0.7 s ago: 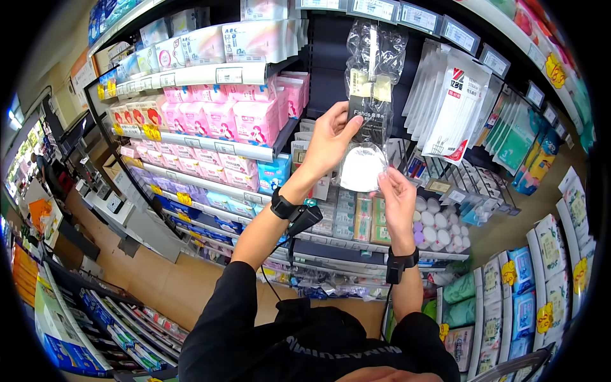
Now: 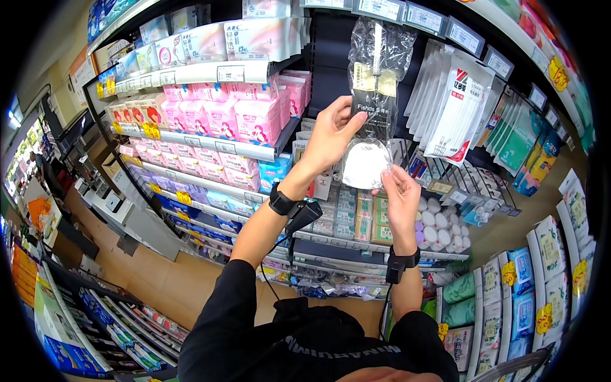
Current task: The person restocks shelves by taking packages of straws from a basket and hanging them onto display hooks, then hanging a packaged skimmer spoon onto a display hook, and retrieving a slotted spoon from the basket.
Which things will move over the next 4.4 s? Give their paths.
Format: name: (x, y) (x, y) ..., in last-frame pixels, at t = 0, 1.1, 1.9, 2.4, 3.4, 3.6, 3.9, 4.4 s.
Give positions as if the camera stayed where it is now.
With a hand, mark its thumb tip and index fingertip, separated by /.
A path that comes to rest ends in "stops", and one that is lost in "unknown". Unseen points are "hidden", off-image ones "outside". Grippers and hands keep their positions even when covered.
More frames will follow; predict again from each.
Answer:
skimmer spoon in clear plastic packaging: (373, 104) (364, 82) (367, 71) (361, 71) stops
left hand: (365, 116)/(366, 105) (329, 170)/(336, 155) (305, 225)/(315, 213) unknown
right hand: (384, 171)/(377, 165) (372, 123)/(371, 128) (374, 105)/(375, 106) (361, 103)/(368, 103) (401, 282)/(400, 261) (413, 317)/(418, 298) (447, 369)/(456, 356) outside

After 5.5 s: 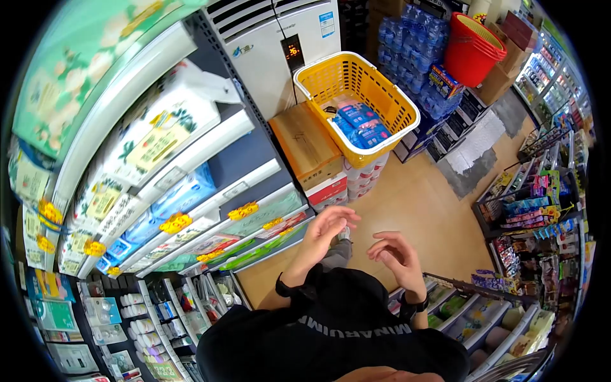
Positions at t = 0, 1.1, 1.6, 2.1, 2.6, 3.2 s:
metal slotted spoon with green handle: hidden (342, 132) (342, 132) (341, 139) (346, 115) (376, 84)
left hand: (343, 220)/(352, 211) (337, 108)/(342, 108) (372, 115)/(370, 111) (369, 130)/(366, 123) (370, 127)/(368, 122) (376, 125)/(367, 117)
right hand: (380, 254)/(376, 236) (356, 109)/(354, 113) (342, 137)/(347, 140) (340, 151)/(346, 148) (344, 122)/(354, 124) (384, 104)/(385, 109)

